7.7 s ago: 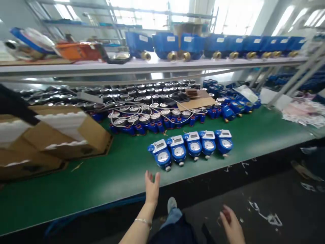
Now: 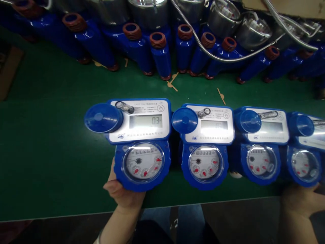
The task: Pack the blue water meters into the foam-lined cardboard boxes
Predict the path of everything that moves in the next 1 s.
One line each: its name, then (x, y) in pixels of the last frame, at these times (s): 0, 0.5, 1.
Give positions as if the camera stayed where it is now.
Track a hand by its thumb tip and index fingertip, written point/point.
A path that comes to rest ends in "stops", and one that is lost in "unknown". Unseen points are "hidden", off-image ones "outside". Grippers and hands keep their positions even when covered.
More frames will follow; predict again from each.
blue water meter: (138, 144) (148, 147) (145, 144)
left hand: (98, 189)/(124, 147) (108, 193)/(125, 151) (111, 187)/(127, 148)

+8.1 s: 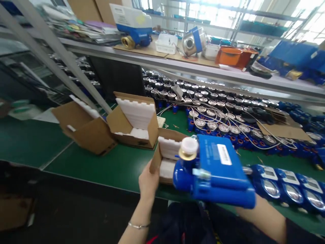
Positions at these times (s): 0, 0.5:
blue water meter: (212, 173) (183, 171)
foam-lined cardboard box: (170, 157) (186, 161)
left hand: (158, 165)/(155, 162) (160, 182)/(158, 166)

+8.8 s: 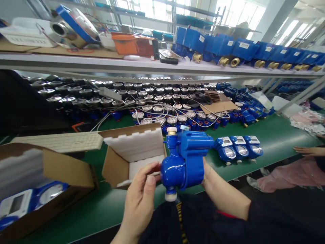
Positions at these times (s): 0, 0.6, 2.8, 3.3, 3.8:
blue water meter: (185, 161) (150, 175) (143, 180) (110, 211) (123, 185)
left hand: (152, 178)/(156, 164) (139, 195)/(146, 169) (144, 230)/(103, 201) unknown

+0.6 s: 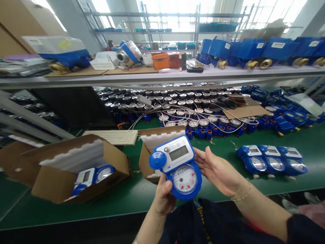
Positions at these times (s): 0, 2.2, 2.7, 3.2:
blue water meter: (178, 167) (176, 168) (150, 188) (159, 170)
left hand: (170, 181)/(173, 162) (175, 209)/(149, 178) unknown

